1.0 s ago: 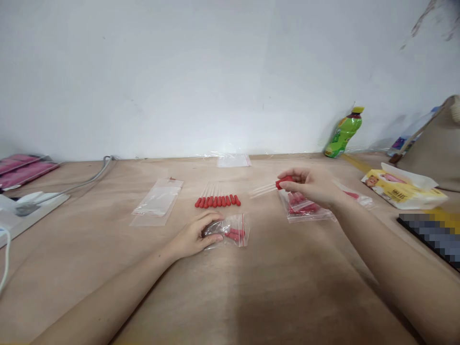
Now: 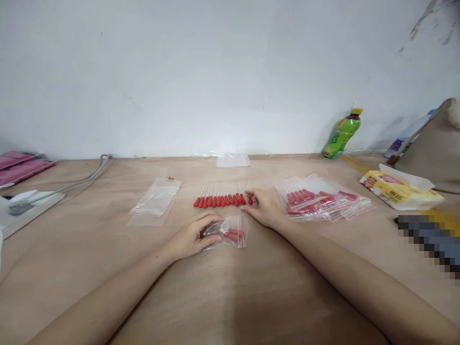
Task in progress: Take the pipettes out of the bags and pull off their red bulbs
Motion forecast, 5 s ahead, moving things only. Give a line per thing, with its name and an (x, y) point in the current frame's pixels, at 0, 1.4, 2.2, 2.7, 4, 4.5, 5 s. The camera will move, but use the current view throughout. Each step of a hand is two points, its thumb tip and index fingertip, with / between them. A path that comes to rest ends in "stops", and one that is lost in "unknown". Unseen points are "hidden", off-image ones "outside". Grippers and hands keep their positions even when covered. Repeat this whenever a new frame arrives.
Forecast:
clear zip bag: (224, 232) (224, 234) (222, 242) (219, 246) (159, 201) stops
clear zip bag: (302, 196) (302, 196) (302, 196) (302, 196) (300, 193) (294, 225) (268, 259)
bunch of red-bulb pipettes: (227, 233) (231, 234) (265, 186) (255, 196) stops
left hand: (220, 237)/(225, 221) (222, 245)/(227, 216) (222, 233)/(230, 225) (220, 225)/(214, 224) (157, 190)/(158, 185) (228, 231)/(231, 226) (230, 233)/(231, 232)
right hand: (244, 206)/(245, 193) (242, 241)/(242, 238) (271, 192)/(261, 184) (258, 204)/(251, 199) (292, 202)/(288, 199) (277, 232)/(267, 226) (269, 278)/(244, 250)

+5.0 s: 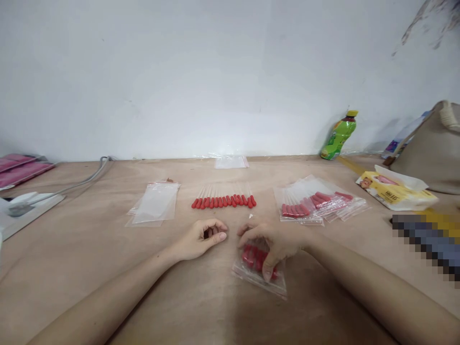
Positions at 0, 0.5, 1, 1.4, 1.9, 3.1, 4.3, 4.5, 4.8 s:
clear zip bag: (260, 259) (246, 233) (244, 235) (244, 235) (244, 235) (248, 236) (241, 231) stops
left hand: (226, 234)/(228, 233) (228, 236)/(222, 209) (226, 228)/(220, 207) (227, 228)/(220, 207) (225, 231)/(220, 208) (224, 234)/(223, 211) (220, 229)/(227, 231) (218, 230)/(229, 227) (224, 229)/(231, 227)
right hand: (265, 278)/(240, 251) (231, 237)/(238, 226) (234, 230)/(238, 224) (234, 230)/(237, 224) (234, 231)/(237, 224) (233, 232)/(227, 223) (239, 226)/(231, 224) (248, 237)/(243, 224) (253, 238)/(250, 227)

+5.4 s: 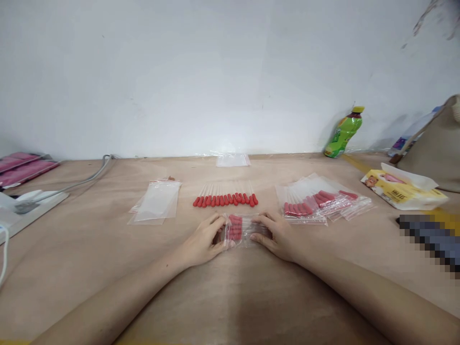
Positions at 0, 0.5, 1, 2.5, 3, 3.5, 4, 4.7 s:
bunch of red-bulb pipettes: (241, 233) (238, 231) (206, 209) (193, 195) stops
bunch of red-bulb pipettes: hidden hidden (241, 226) (241, 226) (241, 226) (241, 226) (240, 230) (230, 228)
left hand: (233, 241)/(232, 233) (230, 237)/(234, 229) (193, 210)/(194, 205) (197, 195)/(191, 196) (191, 194)/(191, 198) (223, 233)/(227, 229) (232, 235)/(240, 223) (221, 229)/(223, 224)

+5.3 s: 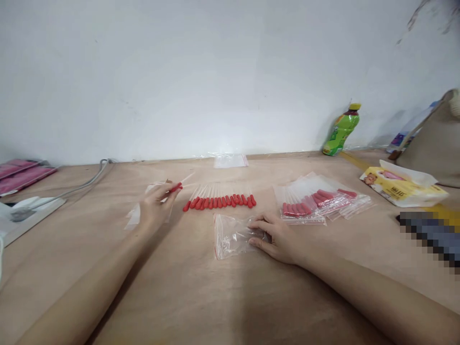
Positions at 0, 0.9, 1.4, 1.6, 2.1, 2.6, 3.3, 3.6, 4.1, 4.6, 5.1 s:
clear zip bag: (239, 237) (240, 236) (240, 237) (240, 237) (241, 238) (237, 241) (152, 200) stops
clear zip bag: (298, 204) (298, 204) (298, 204) (298, 204) (298, 204) (299, 202) (291, 192) (254, 206) (222, 246) (220, 238) (221, 237)
bunch of red-bulb pipettes: (180, 184) (193, 191) (194, 199) (194, 198) (194, 198) (194, 198) hidden hidden hidden hidden hidden
left hand: (178, 189)/(177, 184) (191, 197)/(190, 192) (205, 203)/(202, 198) (220, 227)/(228, 214) (228, 246)/(236, 229) (223, 240)/(215, 234) (153, 196)/(135, 194) (188, 196)/(179, 183) (223, 261)/(245, 246) (230, 256)/(239, 227) (227, 252)/(237, 224)
right hand: (253, 240)/(248, 229) (253, 241)/(248, 229) (253, 241)/(248, 229) (253, 241)/(248, 228) (260, 238)/(258, 226) (298, 223)/(284, 213) (303, 191)/(295, 178) (290, 215)/(284, 201) (255, 256)/(242, 254) (243, 236)/(245, 230) (240, 230)/(243, 220)

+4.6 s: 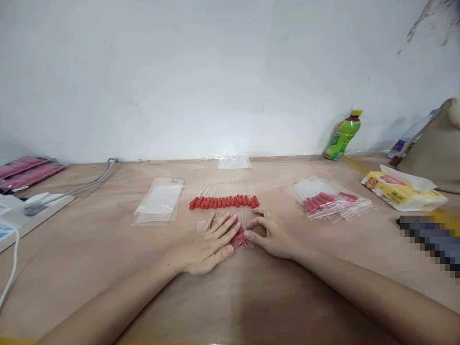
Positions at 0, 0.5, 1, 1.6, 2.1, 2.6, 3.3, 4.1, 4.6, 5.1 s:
bunch of red-bulb pipettes: hidden hidden hidden hidden hidden hidden hidden hidden (230, 227) (238, 223)
right hand: (246, 234)/(248, 229) (243, 229)/(246, 220) (242, 230)/(242, 225) (243, 229)/(243, 226) (252, 238)/(242, 229) (252, 230)/(248, 235) (249, 233)/(248, 237) (239, 232)/(233, 225) (240, 235)/(235, 226) (244, 230)/(240, 227)

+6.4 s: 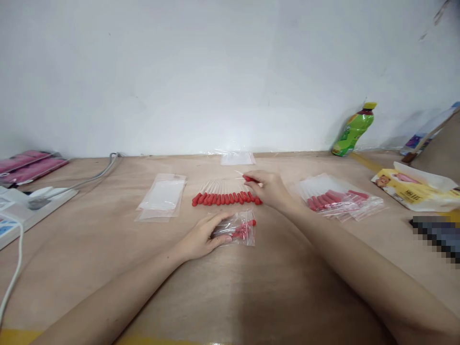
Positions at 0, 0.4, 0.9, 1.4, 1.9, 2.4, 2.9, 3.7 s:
bunch of red-bulb pipettes: (246, 177) (224, 191) stops
bunch of red-bulb pipettes: (237, 231) (237, 231) (237, 231) (237, 231) (240, 233) (246, 224) (285, 196) (234, 189)
left hand: (231, 237)/(234, 215) (232, 238)/(234, 217) (231, 237)/(234, 217) (231, 237)/(235, 215) (231, 237)/(235, 215) (231, 237)/(234, 214) (231, 237)/(234, 214) (232, 251)/(238, 218)
right hand: (247, 181)/(242, 178) (223, 196)/(223, 198) (254, 197)/(252, 197) (244, 239)/(243, 228) (245, 240)/(241, 232) (253, 227)/(250, 219) (291, 189)/(289, 186) (239, 192)/(232, 190)

